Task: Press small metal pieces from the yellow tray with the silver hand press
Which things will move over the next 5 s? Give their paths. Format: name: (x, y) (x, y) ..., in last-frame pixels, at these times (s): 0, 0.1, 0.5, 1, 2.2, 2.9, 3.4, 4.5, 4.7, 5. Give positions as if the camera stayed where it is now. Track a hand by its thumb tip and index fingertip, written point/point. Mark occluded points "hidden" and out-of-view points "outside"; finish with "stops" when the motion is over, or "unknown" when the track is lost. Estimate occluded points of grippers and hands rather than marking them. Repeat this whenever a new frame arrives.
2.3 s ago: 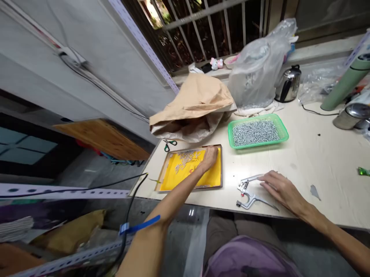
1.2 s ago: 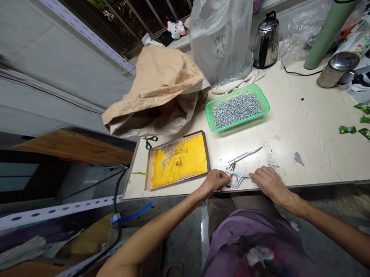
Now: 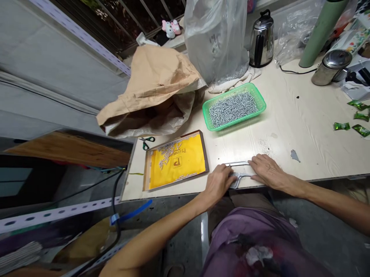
silver hand press: (238, 172) (244, 172) (247, 170) (240, 166) (225, 172) (233, 168) (234, 170) (244, 167) stops
left hand: (235, 176)/(233, 174) (245, 179)/(246, 168) (252, 176)/(251, 167) (254, 174)/(253, 162) (177, 144)/(180, 147) (228, 177)/(227, 179) (230, 181)/(222, 186) (249, 175)/(250, 159) (250, 170)/(247, 168) (250, 170)/(248, 162)
right hand: (252, 173)/(250, 168) (252, 174)/(250, 168) (256, 172)/(255, 166) (256, 167)/(253, 158) (221, 113)/(221, 111) (253, 175)/(255, 183) (252, 178)/(251, 176) (251, 173)/(251, 161) (248, 168)/(251, 168) (250, 169)/(250, 162)

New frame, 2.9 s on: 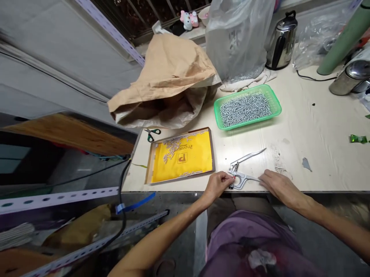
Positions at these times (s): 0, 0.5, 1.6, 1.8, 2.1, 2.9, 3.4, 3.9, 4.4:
silver hand press: (242, 171) (242, 172) (252, 170) (252, 172) (252, 169) (241, 169) stops
small metal piece: hidden hidden hidden hidden hidden hidden hidden (184, 156) (235, 178)
left hand: (235, 179)/(233, 181) (237, 183)/(229, 188) (257, 179)/(259, 163) (259, 174)/(254, 172) (258, 174)/(257, 165) (264, 191)/(265, 181) (172, 153)/(174, 154) (184, 156)/(186, 157) (235, 178)/(232, 180)
right hand: (262, 180)/(263, 188) (261, 182)/(259, 180) (259, 178)/(260, 165) (257, 172)/(260, 172) (259, 173)/(259, 166) (217, 183)/(220, 184) (240, 111)/(235, 106) (265, 174)/(258, 171) (264, 184)/(258, 179)

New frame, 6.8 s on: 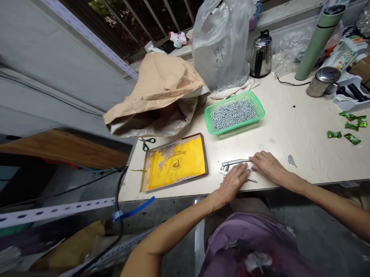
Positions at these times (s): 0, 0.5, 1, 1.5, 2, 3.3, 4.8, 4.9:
silver hand press: (237, 168) (234, 172) (233, 174) (233, 174) (235, 171) (235, 174) (243, 172) (243, 171)
left hand: (247, 179)/(251, 172) (247, 183)/(254, 182) (217, 166)/(221, 164) (175, 145)/(179, 148) (224, 178)/(224, 181) (227, 183)/(226, 188) (246, 174)/(243, 173) (247, 174)/(246, 169)
right hand: (252, 165)/(251, 161) (222, 175)/(225, 176) (211, 144)/(210, 148) (237, 167)/(235, 168) (251, 177)/(250, 181) (248, 180)/(243, 162) (252, 169)/(252, 174) (253, 170)/(250, 168)

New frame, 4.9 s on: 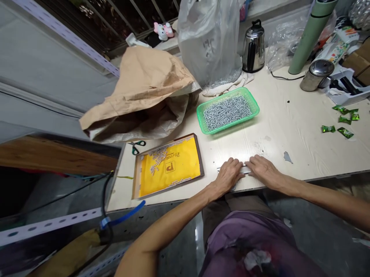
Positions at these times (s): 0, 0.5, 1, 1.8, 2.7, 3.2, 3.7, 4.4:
silver hand press: (239, 170) (230, 172) (230, 173) (227, 177) (227, 177) (227, 177) (227, 177) (229, 173)
small metal piece: hidden hidden hidden hidden hidden hidden (149, 167) (224, 180)
left hand: (244, 173)/(242, 168) (250, 185)/(253, 177) (253, 188)/(255, 177) (130, 182)/(137, 180) (145, 172)/(148, 169) (157, 159)/(160, 160) (148, 165)/(150, 167) (226, 178)/(223, 182)
right hand: (249, 169)/(247, 167) (236, 155)/(234, 157) (206, 175)/(209, 180) (200, 149)/(194, 143) (197, 153)/(200, 140) (221, 158)/(221, 150) (255, 175)/(250, 173) (253, 172)/(249, 176)

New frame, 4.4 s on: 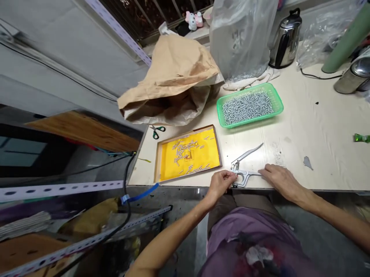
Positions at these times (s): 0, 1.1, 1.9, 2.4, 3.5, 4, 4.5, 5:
left hand: (239, 174)/(236, 178) (240, 180)/(235, 182) (258, 172)/(259, 161) (253, 170)/(258, 167) (192, 161)/(194, 164) (190, 165)/(192, 167) (227, 175)/(226, 177) (234, 177)/(231, 181)
right hand: (268, 173)/(262, 176) (256, 175)/(250, 152) (261, 172)/(260, 163) (258, 169)/(262, 173) (231, 178)/(230, 183) (234, 112)/(231, 101) (257, 178)/(253, 177) (262, 177)/(256, 181)

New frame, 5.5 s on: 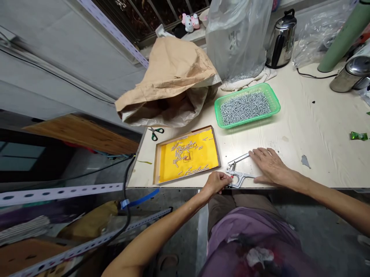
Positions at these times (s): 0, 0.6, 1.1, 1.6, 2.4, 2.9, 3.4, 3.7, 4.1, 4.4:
silver hand press: (239, 170) (247, 169) (248, 162) (242, 165) (236, 168) (239, 165) stops
small metal piece: (231, 178) hidden hidden hidden (226, 130) hidden hidden hidden hidden hidden
small metal piece: hidden hidden hidden hidden hidden (214, 163) (232, 172) (232, 173) stops
left hand: (233, 179)/(230, 182) (250, 177)/(253, 161) (252, 164)/(249, 162) (251, 177)/(261, 171) (204, 163)/(204, 165) (210, 164)/(213, 165) (231, 172)/(231, 174) (232, 173)/(230, 179) (232, 177)/(230, 181) (233, 178)/(230, 181)
right hand: (253, 178)/(247, 154) (255, 178)/(252, 158) (258, 162)/(259, 164) (257, 145)/(258, 146) (227, 129)/(225, 130) (251, 171)/(247, 164) (259, 171)/(255, 173) stops

